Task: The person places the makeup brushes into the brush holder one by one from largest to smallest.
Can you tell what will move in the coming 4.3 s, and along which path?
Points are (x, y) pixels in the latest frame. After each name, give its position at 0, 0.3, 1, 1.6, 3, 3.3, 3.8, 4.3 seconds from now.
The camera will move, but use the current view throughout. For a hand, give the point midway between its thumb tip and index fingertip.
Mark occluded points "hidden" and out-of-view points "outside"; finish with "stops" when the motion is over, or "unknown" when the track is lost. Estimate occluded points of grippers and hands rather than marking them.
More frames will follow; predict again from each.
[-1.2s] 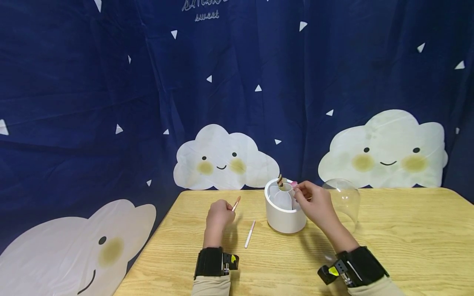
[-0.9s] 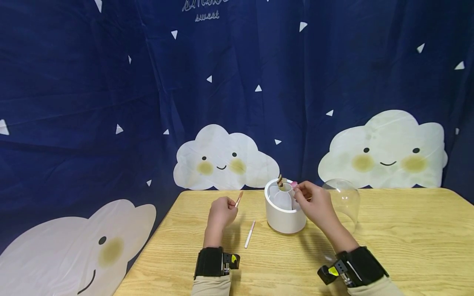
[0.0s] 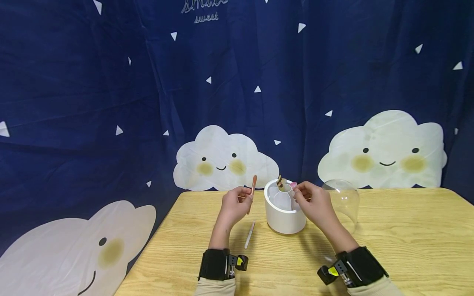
pink makeup brush with orange-brown bristles: (252, 193) (256, 192) (269, 191) (277, 191) (283, 193) (285, 192) (297, 185) (299, 188)
left hand: (255, 195) (260, 193) (272, 192) (280, 193) (285, 195) (283, 193) (268, 195) (270, 198)
right hand: (297, 192) (297, 191) (298, 190) (288, 188) (284, 192) (287, 190) (299, 183) (302, 186)

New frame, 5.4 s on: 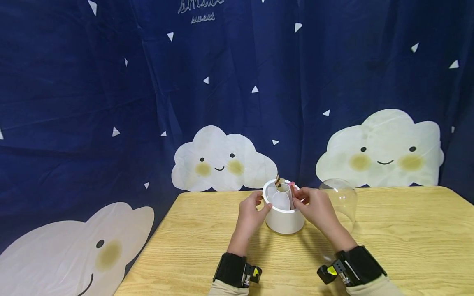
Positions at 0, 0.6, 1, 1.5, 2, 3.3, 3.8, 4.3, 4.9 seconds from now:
right hand: (296, 198) (295, 200) (296, 204) (293, 208) (296, 204) (295, 202) (294, 202) (295, 202) (302, 194)

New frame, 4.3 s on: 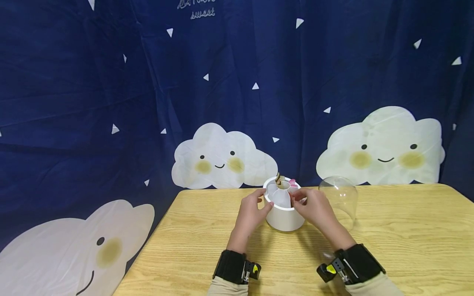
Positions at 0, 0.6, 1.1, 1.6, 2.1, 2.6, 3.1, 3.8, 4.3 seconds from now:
left hand: (271, 196) (270, 197) (271, 201) (274, 203) (277, 205) (279, 206) (281, 208) (258, 207) (250, 231)
right hand: (296, 200) (303, 191) stops

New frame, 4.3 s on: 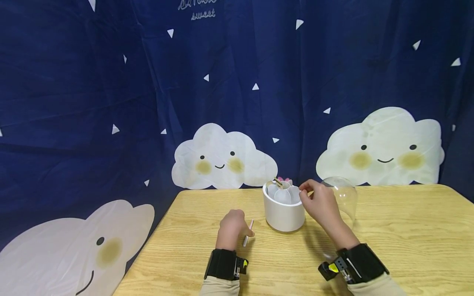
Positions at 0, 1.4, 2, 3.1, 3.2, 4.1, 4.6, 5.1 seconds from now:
thin white makeup brush: (248, 233) (249, 231) (249, 209) (265, 183) (268, 183) (286, 183) (299, 180) (297, 188)
left hand: (250, 231) (246, 235) (248, 218) (267, 191) (270, 191) (285, 194) (269, 189) (271, 195)
right hand: (305, 191) (302, 192) (303, 192) (300, 187) (297, 186) (288, 185) (301, 180) (299, 187)

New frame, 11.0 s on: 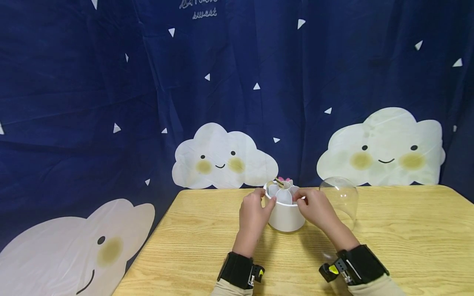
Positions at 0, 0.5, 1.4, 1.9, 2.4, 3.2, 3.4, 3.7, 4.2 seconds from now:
right hand: (299, 201) (301, 198) (272, 170) (260, 184) (265, 183) (268, 184) (268, 184) (268, 182) (299, 167)

